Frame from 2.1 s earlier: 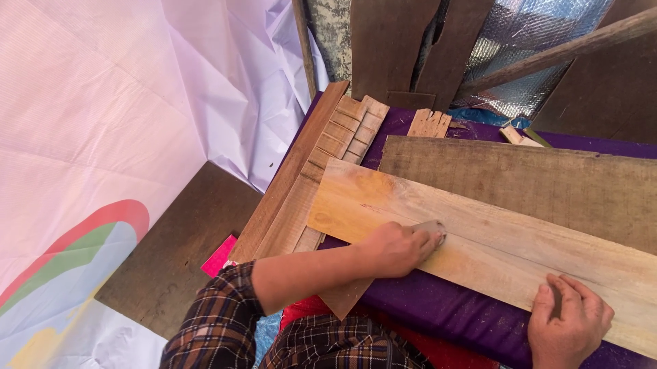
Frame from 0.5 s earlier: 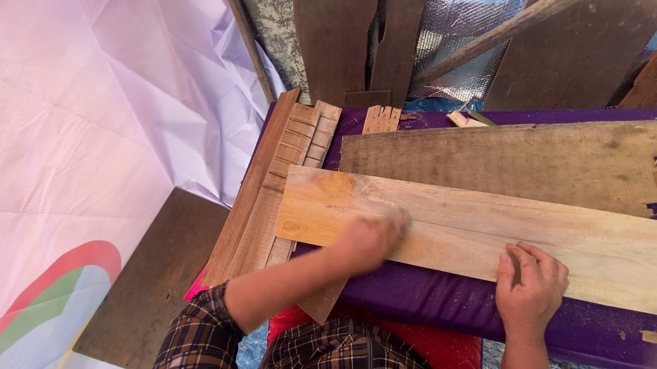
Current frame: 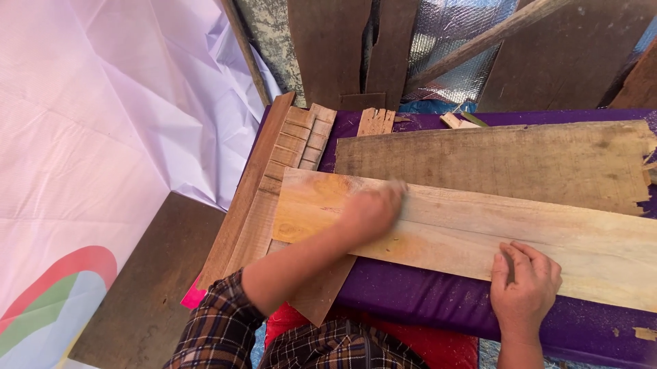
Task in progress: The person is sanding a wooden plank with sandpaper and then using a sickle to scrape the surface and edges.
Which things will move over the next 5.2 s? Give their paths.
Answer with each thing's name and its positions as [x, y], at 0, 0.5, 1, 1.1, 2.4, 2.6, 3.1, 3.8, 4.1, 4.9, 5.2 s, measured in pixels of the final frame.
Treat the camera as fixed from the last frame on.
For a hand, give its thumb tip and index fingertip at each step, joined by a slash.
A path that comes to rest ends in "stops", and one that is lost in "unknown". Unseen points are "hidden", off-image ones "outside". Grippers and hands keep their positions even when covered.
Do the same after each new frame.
long pale wooden plank: [480, 237] [483, 237] [484, 237] [484, 237] [480, 235] [474, 233] [477, 233] [490, 239] [489, 243] [495, 237] [501, 242]
small piece of sandpaper: [396, 190] [418, 186] [444, 187] [445, 188] [402, 251] [343, 201] [354, 203] [417, 232] [426, 241] [415, 228] [460, 241]
left hand: [391, 201]/[403, 183] [411, 198]/[425, 179] [441, 197]/[449, 183] [445, 204]/[456, 186] [387, 267]/[407, 253] [341, 217]/[345, 202] [347, 222]/[363, 201] [405, 250]/[421, 231] [425, 248]/[431, 228] [384, 260]/[396, 224] [380, 251]/[396, 224]
right hand: [500, 256]/[503, 248] [501, 256]/[503, 248] [499, 256]/[503, 248] [499, 256]/[503, 247] [502, 254]/[503, 247] [502, 254]/[505, 247] [504, 252]/[505, 247] [500, 252]/[502, 245] [442, 281]/[456, 251] [411, 257]/[410, 237] [478, 275]/[459, 248]

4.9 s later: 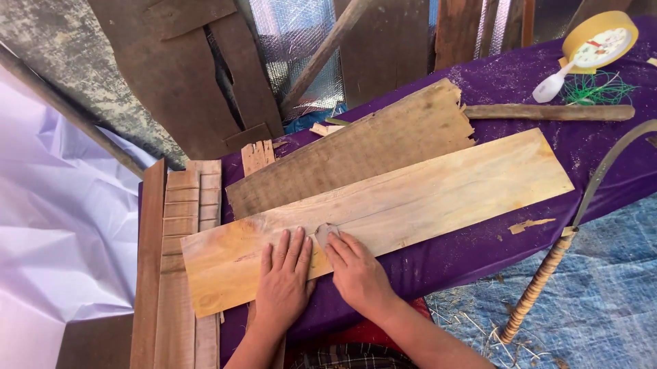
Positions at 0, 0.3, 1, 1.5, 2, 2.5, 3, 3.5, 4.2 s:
small piece of sandpaper: [326, 235] [364, 228] [357, 240] [333, 240] [436, 193] [462, 183] [366, 187] [315, 200] [399, 185]
left hand: [316, 276]/[310, 239] [308, 270]/[309, 239] [300, 271]/[308, 239] [300, 271]/[306, 239] [300, 269]/[307, 238] [300, 269]/[308, 238] [303, 279]/[307, 241] [303, 271]/[307, 239] [300, 270]/[305, 239]
right hand: [334, 261]/[325, 245] [390, 249]/[365, 234] [384, 260]/[356, 244] [347, 266]/[328, 251] [441, 217]/[432, 197] [460, 205]/[453, 189] [373, 205]/[361, 193] [337, 223]/[307, 207] [411, 210]/[393, 190]

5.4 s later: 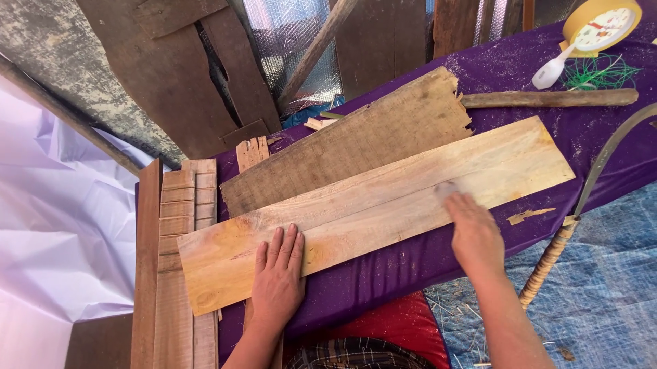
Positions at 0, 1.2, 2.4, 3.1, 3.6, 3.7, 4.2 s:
long pale wooden plank: [380, 208] [376, 208] [358, 209] [303, 246] [302, 250] stops
small piece of sandpaper: [446, 192] [517, 163] [517, 155] [396, 220] [411, 210] [441, 191] [396, 230]
left hand: [297, 266]/[301, 235] [295, 269]/[300, 234] [283, 268]/[300, 257] [228, 306]/[215, 277] stops
right hand: [463, 221]/[445, 195] [522, 197]/[508, 167] [518, 184]/[512, 161] [430, 249]/[403, 228] [439, 237]/[413, 212] [469, 227]/[434, 193] [429, 253]/[400, 235]

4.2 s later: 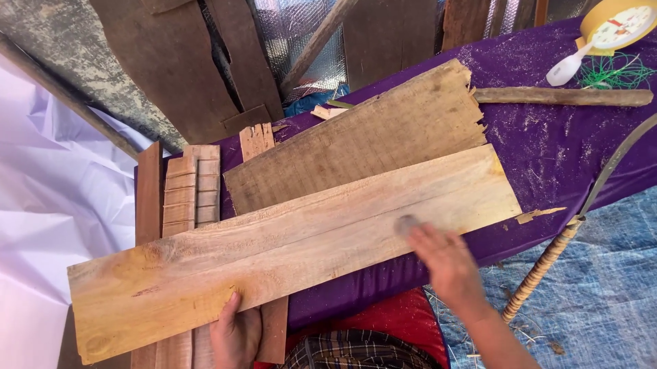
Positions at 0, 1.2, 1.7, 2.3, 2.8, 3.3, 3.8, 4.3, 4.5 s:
long pale wooden plank: [306, 242] [318, 238] [317, 238] [306, 243] [306, 242] [313, 245] [310, 259] [302, 258] [308, 249]
small piece of sandpaper: [408, 225] [310, 230] [342, 202] [479, 161] [470, 149] [524, 129] [405, 184] [509, 146] [399, 198]
left hand: [236, 295]/[222, 271] [242, 293]/[226, 271] [244, 294]/[229, 273] [241, 296]/[223, 272] [242, 294]/[224, 271] [243, 307]/[248, 277] [244, 315]/[235, 273] [241, 313]/[241, 273] [243, 307]/[248, 274]
right hand: [440, 250]/[412, 230] [344, 243]/[320, 232] [376, 227]/[352, 206] [486, 196]/[470, 169] [475, 176]/[463, 153] [527, 156]/[515, 140] [445, 204]/[415, 187] [533, 179]/[511, 148] [422, 219]/[403, 204]

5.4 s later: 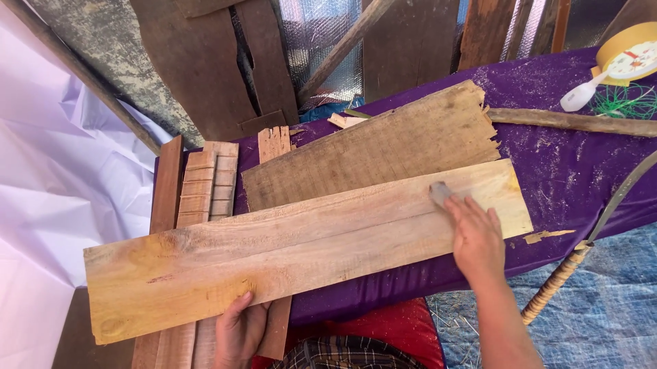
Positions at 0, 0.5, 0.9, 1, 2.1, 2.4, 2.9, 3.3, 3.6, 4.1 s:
long pale wooden plank: [318, 244] [320, 242] [319, 244] [320, 244] [312, 266] [310, 267] [312, 264] [305, 267] [308, 270] [309, 271]
small piece of sandpaper: [440, 194] [431, 172] stops
sickle with wrapped handle: [585, 244] [585, 244] [586, 245] [583, 244] [485, 298] [478, 311] [528, 292] [552, 290] [532, 307] [588, 289]
left hand: [251, 292]/[247, 265] [252, 292]/[238, 254] [249, 295]/[255, 268] [247, 295]/[260, 270] [248, 312]/[244, 270] [251, 313]/[242, 273] [251, 313]/[246, 276] [252, 315]/[240, 274] [251, 316]/[236, 270] [255, 320]/[241, 276]
right hand: [459, 220]/[445, 198] [519, 188]/[532, 160] [565, 257]/[592, 251] [561, 258]/[571, 251] [524, 350]/[536, 303] [529, 363]/[536, 313] [560, 350]/[565, 340] [575, 348]/[584, 335] [569, 364]/[580, 348] [604, 347]/[623, 334]

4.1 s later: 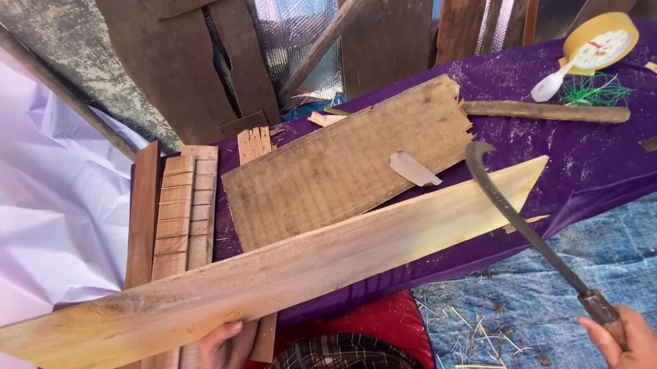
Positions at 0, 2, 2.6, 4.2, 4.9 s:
long pale wooden plank: [294, 269] [291, 276] [315, 258] [318, 257] [304, 274]
sickle with wrapped handle: [563, 270] [615, 254] [498, 300] hidden [537, 310]
left hand: [240, 321]/[224, 277] [230, 313]/[255, 301] [278, 295]/[270, 264] [276, 296]/[271, 275] [274, 301]/[274, 278]
right hand: [578, 323]/[595, 310] [616, 305]/[640, 320] [534, 344]/[549, 301] unknown

